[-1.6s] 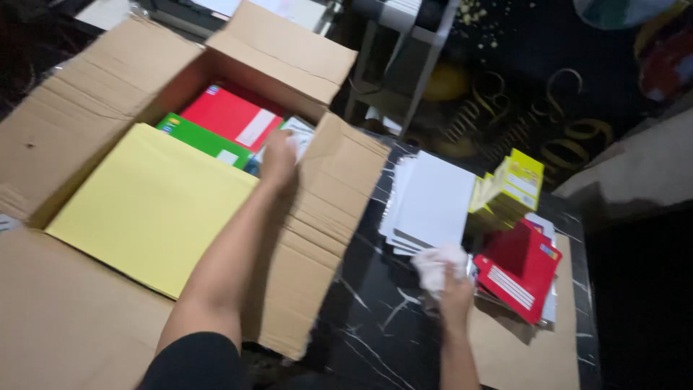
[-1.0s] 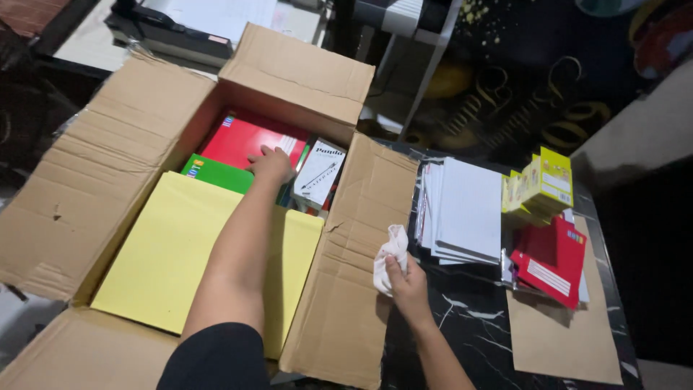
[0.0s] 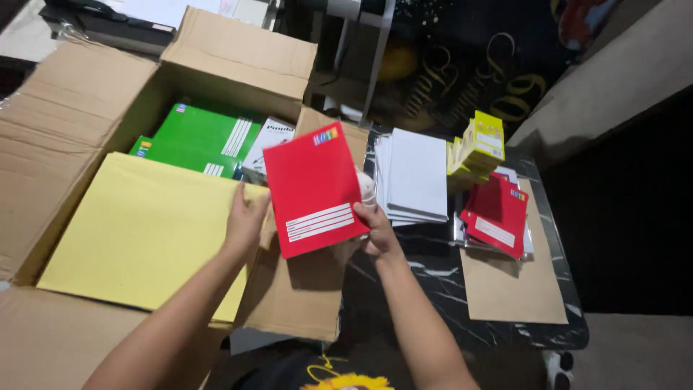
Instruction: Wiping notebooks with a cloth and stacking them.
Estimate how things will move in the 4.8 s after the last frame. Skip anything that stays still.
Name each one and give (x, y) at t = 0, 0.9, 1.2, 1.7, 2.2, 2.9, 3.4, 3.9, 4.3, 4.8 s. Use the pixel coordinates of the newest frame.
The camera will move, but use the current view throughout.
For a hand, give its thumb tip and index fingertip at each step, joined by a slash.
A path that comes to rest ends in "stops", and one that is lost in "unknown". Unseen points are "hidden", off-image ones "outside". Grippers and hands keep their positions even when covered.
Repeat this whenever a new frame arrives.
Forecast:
white cloth: (366, 193) (336, 207) (333, 194) (377, 195) (412, 201) (380, 196) (386, 230) (370, 210) (365, 195) (370, 184)
red notebook: (315, 188) (344, 207) (351, 216) (352, 242) (350, 210) (364, 191) (351, 174) (367, 193) (370, 220) (364, 237)
left hand: (275, 194)/(250, 173) (308, 189)/(331, 192) (312, 192)/(335, 198) (338, 227)/(351, 215) (326, 198)/(334, 190) (348, 185)/(363, 185) (307, 164)/(332, 152) (331, 186)/(365, 188) (325, 199)/(351, 176) (338, 186)/(367, 180)
right hand: (353, 200)/(346, 186) (301, 245)/(318, 198) (319, 215)/(322, 180) (355, 184)/(359, 186) (448, 171)/(425, 177) (394, 173)/(392, 154) (409, 178)/(396, 184) (355, 204)/(354, 188) (400, 167)/(420, 146) (362, 193)/(359, 180)

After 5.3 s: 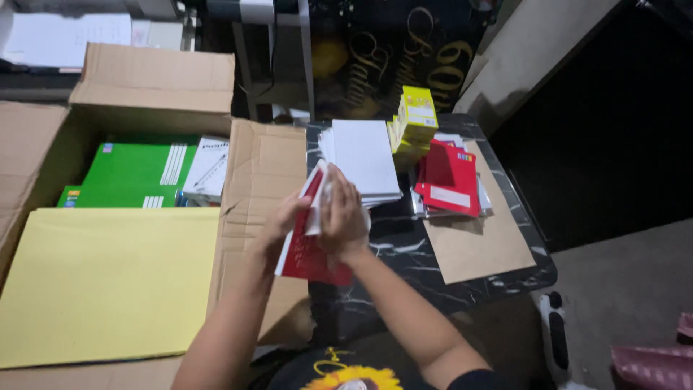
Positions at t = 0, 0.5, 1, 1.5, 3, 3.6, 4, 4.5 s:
white cloth: (321, 206) (384, 216) (357, 184) (377, 204) (375, 226) (275, 246) (280, 246) (297, 255)
red notebook: (312, 233) (320, 206) (326, 173) (343, 207) (444, 205) stops
green notebook: (139, 165) (139, 165) (139, 165) (139, 165) (139, 165) (86, 193) (66, 185) (88, 184)
left hand: (303, 198)/(320, 184) (267, 169)/(277, 151) (322, 189)/(329, 183) (334, 215)/(338, 206) (180, 177)/(180, 173) (178, 197)/(168, 179) (166, 176)/(167, 174) (179, 185)/(161, 175)
right hand: (328, 196)/(336, 175) (376, 197)/(374, 197) (359, 175)/(365, 154) (372, 167)/(355, 171) (382, 186)/(371, 184) (276, 215)/(272, 213) (282, 219)/(278, 215) (300, 222)/(295, 218)

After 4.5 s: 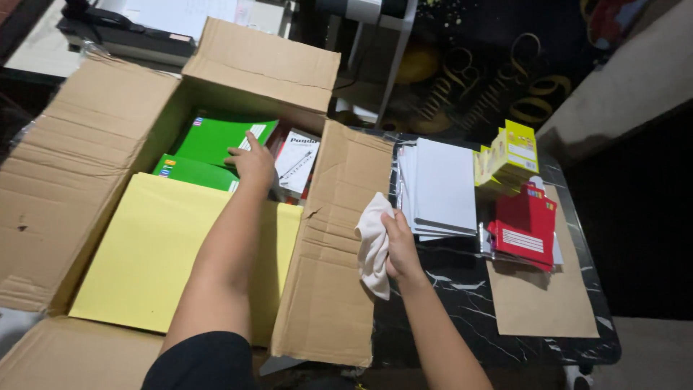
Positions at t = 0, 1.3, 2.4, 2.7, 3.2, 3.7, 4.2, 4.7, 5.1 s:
white cloth: (375, 244) (360, 246) (387, 203) (405, 215) (377, 214) (386, 252) (400, 226) (369, 230) (380, 234)
green notebook: (222, 141) (323, 242) (414, 245) (424, 251) (421, 250) (423, 251) (425, 257) (420, 224) (415, 204)
orange notebook: hidden (342, 227) (289, 214) stops
left hand: (267, 154)/(254, 142) (280, 214)/(271, 186) (354, 218)/(365, 205) (365, 220)/(373, 204) (368, 242)/(367, 216) (364, 237)/(370, 222) (372, 237)/(375, 217) (357, 213)/(358, 191) (361, 205)/(361, 179)
right hand: (385, 215)/(379, 210) (354, 220)/(352, 222) (403, 200)/(390, 196) (433, 194)/(424, 189) (378, 234)/(397, 201) (397, 230)/(390, 207) (416, 195)/(431, 175) (368, 229)/(381, 199) (370, 245)/(384, 214)

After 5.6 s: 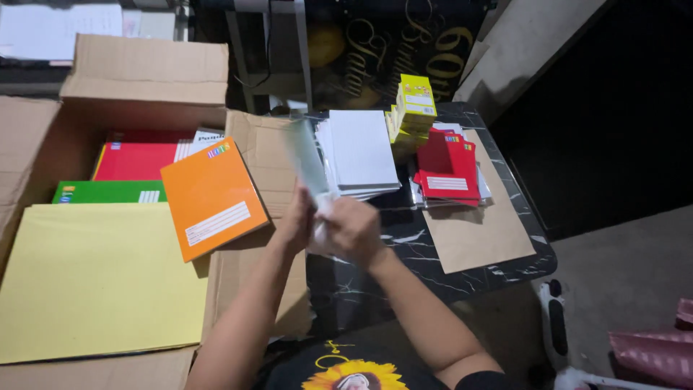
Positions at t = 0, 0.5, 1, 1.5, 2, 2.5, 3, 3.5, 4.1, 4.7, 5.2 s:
white cloth: (322, 222) (320, 206) (375, 246) (438, 234) (488, 232) (463, 193) (263, 210) (256, 202) (295, 187) (351, 187) (372, 215)
green notebook: (306, 165) (331, 186) (321, 179) (437, 195) (487, 173) (449, 184) stops
orange notebook: (214, 198) (214, 198) (214, 198) (214, 198) (214, 198) (204, 222) (241, 219) (291, 223) (317, 235) (332, 229) (350, 235)
left hand: (299, 186)/(311, 169) (309, 195)/(328, 209) (283, 169)/(292, 163) (423, 223)/(418, 212) (442, 198)/(439, 185) (239, 189)/(241, 187) (228, 234)/(214, 208) (262, 233)/(254, 210) (295, 235)/(293, 211) (312, 231)/(311, 207) (326, 234)/(325, 202)
right hand: (331, 210)/(329, 205) (324, 190)/(334, 161) (364, 217)/(355, 210) (453, 218)/(445, 218) (500, 207)/(494, 208) (468, 169)/(465, 167) (287, 178)/(273, 188) (255, 221)/(256, 180) (291, 220)/(287, 204) (335, 189)/(338, 167) (364, 167)/(374, 174)

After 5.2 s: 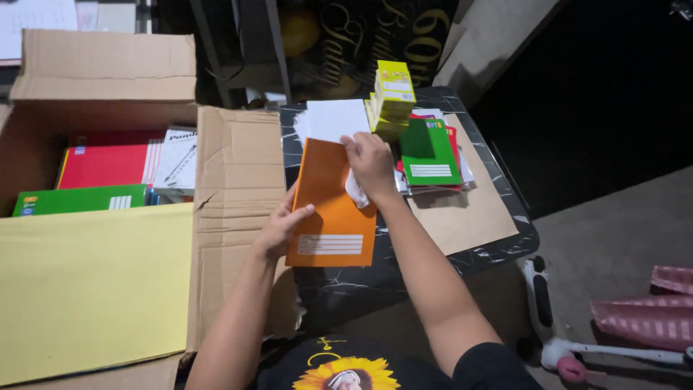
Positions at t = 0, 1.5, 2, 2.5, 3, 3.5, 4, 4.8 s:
white cloth: (356, 186) (358, 212) (395, 202) (387, 198) (399, 190) (440, 173) (447, 174) (440, 179)
green notebook: (429, 152) (429, 152) (429, 152) (429, 152) (429, 152) hidden hidden (420, 98)
orange notebook: (334, 204) (343, 157) (371, 170) (401, 174) (424, 137) (417, 141) stops
left hand: (311, 207)/(308, 175) (307, 164)/(315, 144) (362, 174)/(379, 172) (395, 184)/(405, 176) (401, 146)/(411, 148) (407, 160)/(393, 152) (396, 158)/(388, 165) (404, 161)/(396, 157)
right hand: (346, 138)/(356, 145) (377, 181)/(379, 170) (412, 191)/(391, 185) (398, 185)/(416, 164) (420, 167)/(408, 164) (445, 158)/(445, 153) (444, 144)/(443, 148) (442, 147)/(442, 150)

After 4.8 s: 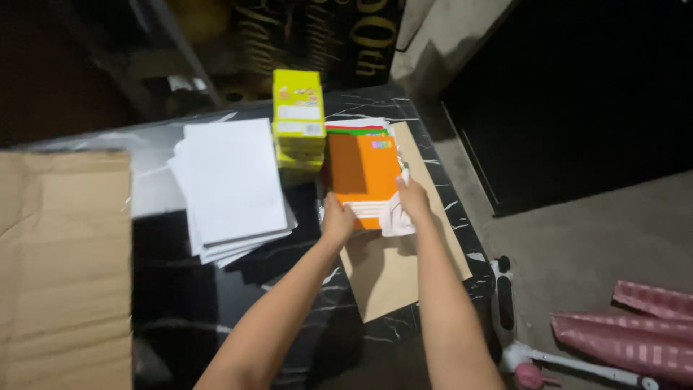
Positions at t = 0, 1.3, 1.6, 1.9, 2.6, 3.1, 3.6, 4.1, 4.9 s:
white cloth: (396, 214) (120, 273) (43, 260) (1, 250) outside outside outside (33, 250) (22, 308)
orange notebook: (364, 180) (325, 226) stops
red notebook: outside outside outside outside outside outside (111, 296) (85, 310) (30, 329)
left hand: (346, 202)/(338, 195) outside outside outside outside outside (77, 279)/(129, 273) (59, 290)/(94, 265) (21, 311)/(60, 274)
right hand: (398, 177)/(399, 177) (129, 252)/(112, 250) (50, 232)/(26, 236) (1, 216)/outside outside outside/(11, 245) outside (33, 290)/(46, 242) (35, 341)/(8, 305)

